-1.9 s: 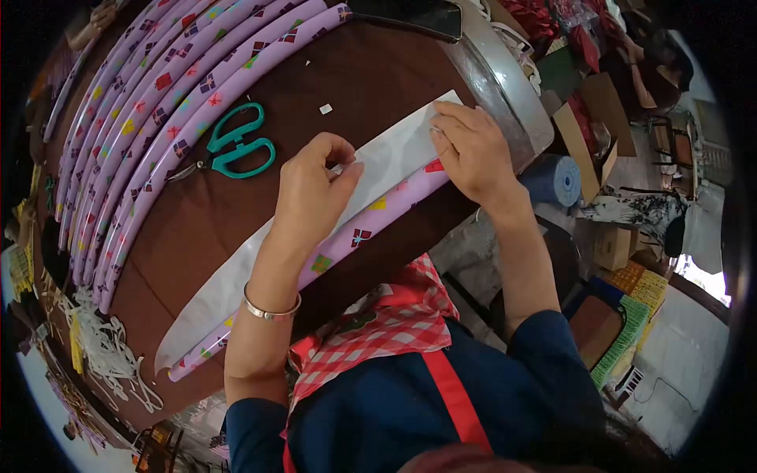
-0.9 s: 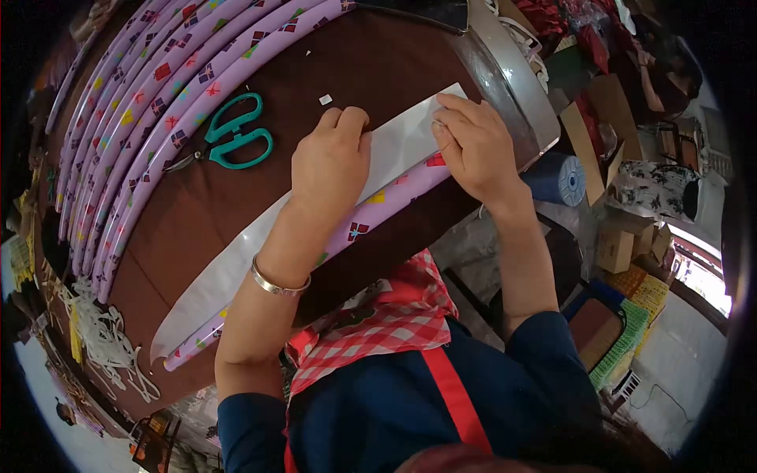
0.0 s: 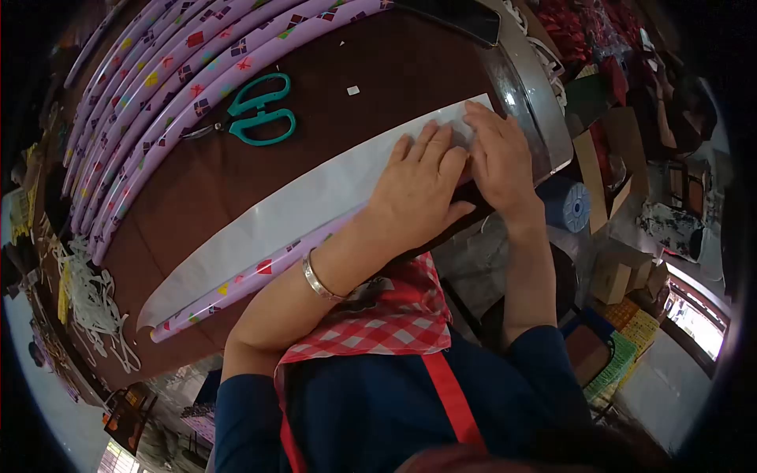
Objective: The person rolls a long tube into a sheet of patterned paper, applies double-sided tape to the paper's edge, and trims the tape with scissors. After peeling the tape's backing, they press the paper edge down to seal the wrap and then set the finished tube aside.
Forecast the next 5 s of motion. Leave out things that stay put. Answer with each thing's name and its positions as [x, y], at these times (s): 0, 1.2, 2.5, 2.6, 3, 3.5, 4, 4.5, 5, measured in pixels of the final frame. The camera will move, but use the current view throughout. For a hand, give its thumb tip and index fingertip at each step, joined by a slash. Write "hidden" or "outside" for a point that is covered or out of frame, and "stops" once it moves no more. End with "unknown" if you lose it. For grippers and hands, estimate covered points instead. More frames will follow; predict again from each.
tube in purple patterned paper with loose white flap: [331, 232] [345, 226] [243, 276] [242, 273] [251, 267] [255, 251] [278, 253] [250, 289] [249, 283]
left hand: [463, 207]/[462, 155] [277, 277]/[246, 226] [233, 294]/[211, 279] [199, 313]/[178, 302] [181, 331]/[165, 323] [211, 280]/[207, 277] [149, 354]/[143, 354] [308, 293]/[271, 255] [231, 317]/[189, 287]
right hand: [477, 143]/[468, 116] [476, 139]/[469, 123] [329, 241]/[312, 223] [329, 242]/[312, 224] [308, 258]/[285, 247] [284, 262]/[264, 248] [276, 297]/[264, 284] [289, 279]/[277, 268] [312, 266]/[293, 245]

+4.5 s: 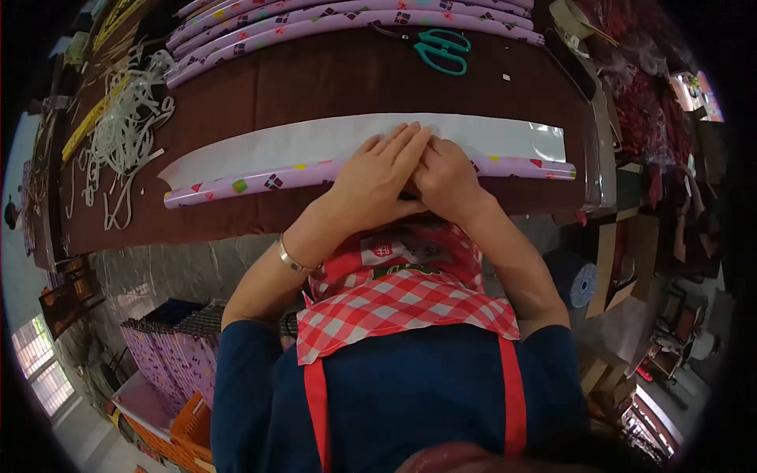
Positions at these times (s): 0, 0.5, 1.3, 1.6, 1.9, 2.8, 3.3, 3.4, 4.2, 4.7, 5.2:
tube in purple patterned paper with loose white flap: [355, 170] [347, 171] [316, 178] [310, 182] stops
white double-sided tape roll: hidden hidden hidden hidden hidden hidden [153, 71] [153, 71] [157, 65] [157, 64] [107, 82]
left hand: [415, 196]/[424, 134] [301, 196]/[286, 138] [165, 187]/[149, 165] [164, 130]/[159, 120] [165, 85]/[162, 78] [159, 68]/[158, 62] [124, 119]/[122, 120] [127, 90]/[125, 87] [160, 72]/[155, 72] [159, 68]/[158, 64] [107, 78]/[99, 75]
right hand: [400, 179]/[404, 158] [425, 179]/[428, 147] [423, 181]/[424, 149] [411, 187]/[411, 154] stops

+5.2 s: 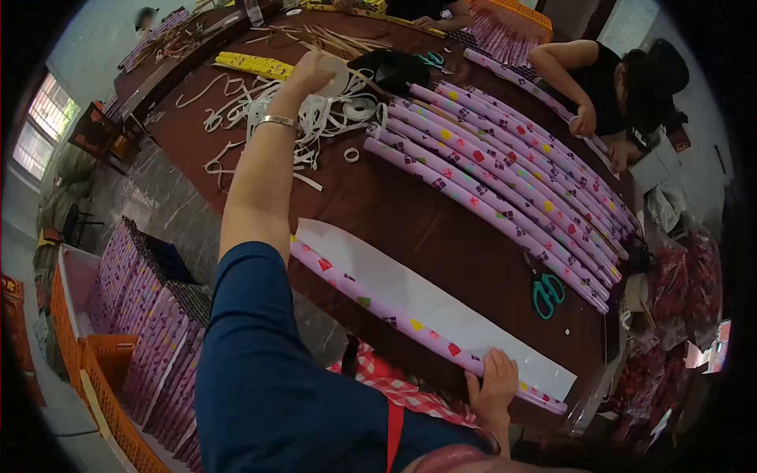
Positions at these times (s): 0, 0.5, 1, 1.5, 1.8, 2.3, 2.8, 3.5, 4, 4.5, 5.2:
white double-sided tape roll: [330, 77] [370, 135] [515, 296] [531, 321] [523, 324] [542, 327] [520, 325] [525, 292] [525, 302] [526, 284] [521, 309]
left hand: [335, 74]/[328, 59] [351, 101]/[372, 107] [520, 263]/[530, 281] [529, 299]/[535, 305] [531, 302]/[525, 310] [527, 307]/[528, 314] [531, 315]/[529, 317] [522, 268]/[525, 273] [532, 290]/[532, 284] [524, 267]/[524, 270] [522, 289]/[521, 288]
right hand: [468, 375]/[486, 357] [470, 369]/[489, 355] [473, 374]/[491, 361] [529, 331]/[545, 317] [524, 329]/[533, 322] [542, 339]/[548, 327] [526, 334]/[544, 313] [504, 332]/[534, 311] [512, 331]/[543, 315] [492, 332]/[512, 312] [519, 330]/[539, 318]

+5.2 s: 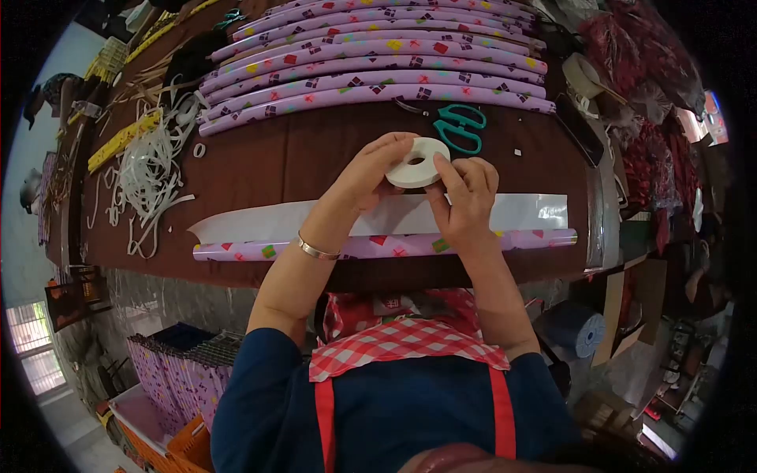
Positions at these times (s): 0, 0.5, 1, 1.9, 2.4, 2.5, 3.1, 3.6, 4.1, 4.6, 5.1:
white double-sided tape roll: [416, 162] [436, 149] [433, 152] [430, 153] [431, 155] [431, 157] [435, 169] [405, 200] [283, 224] [264, 214] [271, 206]
left hand: [408, 141]/[416, 139] [439, 187]/[425, 138] [429, 173]/[426, 145] [429, 179]/[428, 149] [432, 177]/[429, 148] [434, 178]/[430, 149] [441, 187]/[435, 162] [405, 225]/[418, 191] [289, 235]/[295, 218] [278, 216]/[281, 201] [281, 208]/[280, 192]
right hand: [429, 185]/[438, 158] [430, 179]/[449, 172] [442, 175]/[455, 149] [435, 179]/[447, 167] [437, 184]/[451, 169] [442, 180]/[455, 167] [454, 177]/[459, 174] [512, 208]/[514, 208] [502, 207]/[503, 206] [511, 209]/[512, 210] [507, 200]/[508, 199]

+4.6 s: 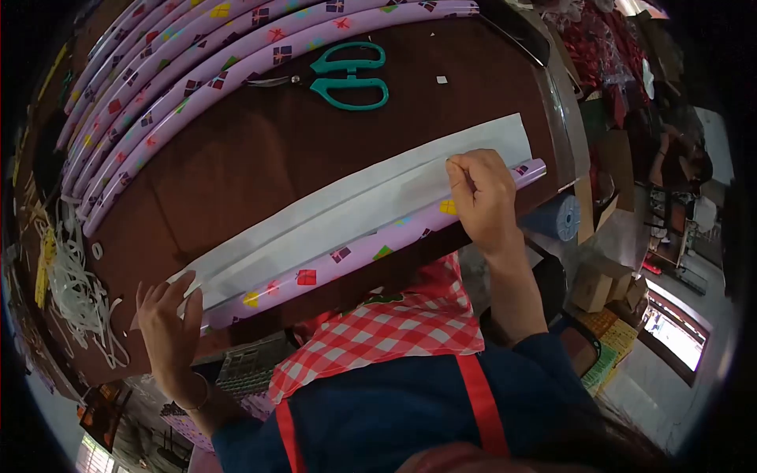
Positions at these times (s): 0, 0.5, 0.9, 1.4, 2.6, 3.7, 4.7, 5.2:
white double-sided tape roll: [180, 302] [179, 291] [178, 284] [180, 281] [178, 280] [179, 277] [171, 276] [178, 290]
left hand: [192, 294]/[186, 275] [190, 285]/[180, 267] [189, 278]/[175, 263] [190, 275]/[176, 258] [187, 275]/[172, 268] [187, 272]/[175, 267] [185, 280]/[173, 270] [193, 287]/[179, 286]
right hand: [454, 165]/[457, 164] [445, 153]/[447, 150] [444, 152]/[446, 150] [441, 152]/[442, 149] [442, 150]/[446, 148] [444, 152]/[446, 150] [440, 151]/[442, 146] [378, 229]/[375, 202]

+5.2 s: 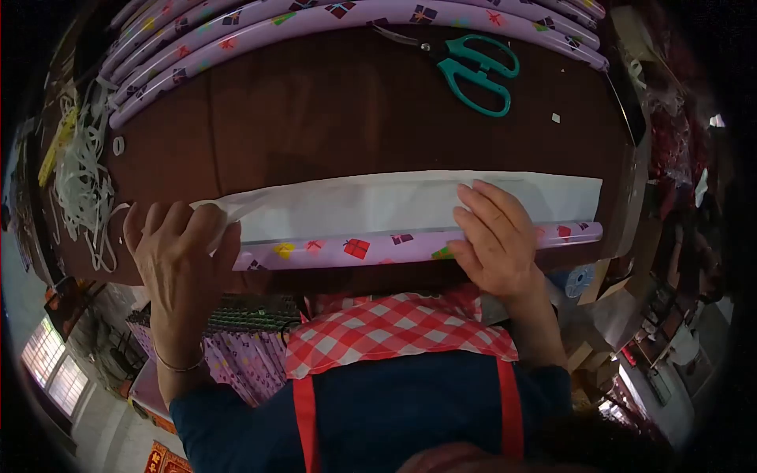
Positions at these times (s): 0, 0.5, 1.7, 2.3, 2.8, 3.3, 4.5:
white double-sided tape roll: [206, 225] [200, 228] [403, 130] [375, 147] [407, 150] [421, 136] [287, 227]
left hand: [224, 226]/[208, 220] [218, 232]/[204, 231] [435, 153]/[400, 133] [339, 178]/[314, 151] [318, 188]/[305, 185] [321, 187]/[305, 186] [272, 303]/[246, 182]
right hand: [450, 237]/[461, 210] [432, 242]/[444, 204] [440, 234]/[444, 202] [403, 167]/[409, 147] [418, 172]/[433, 157] [434, 157]/[449, 146] [343, 241]/[326, 220]

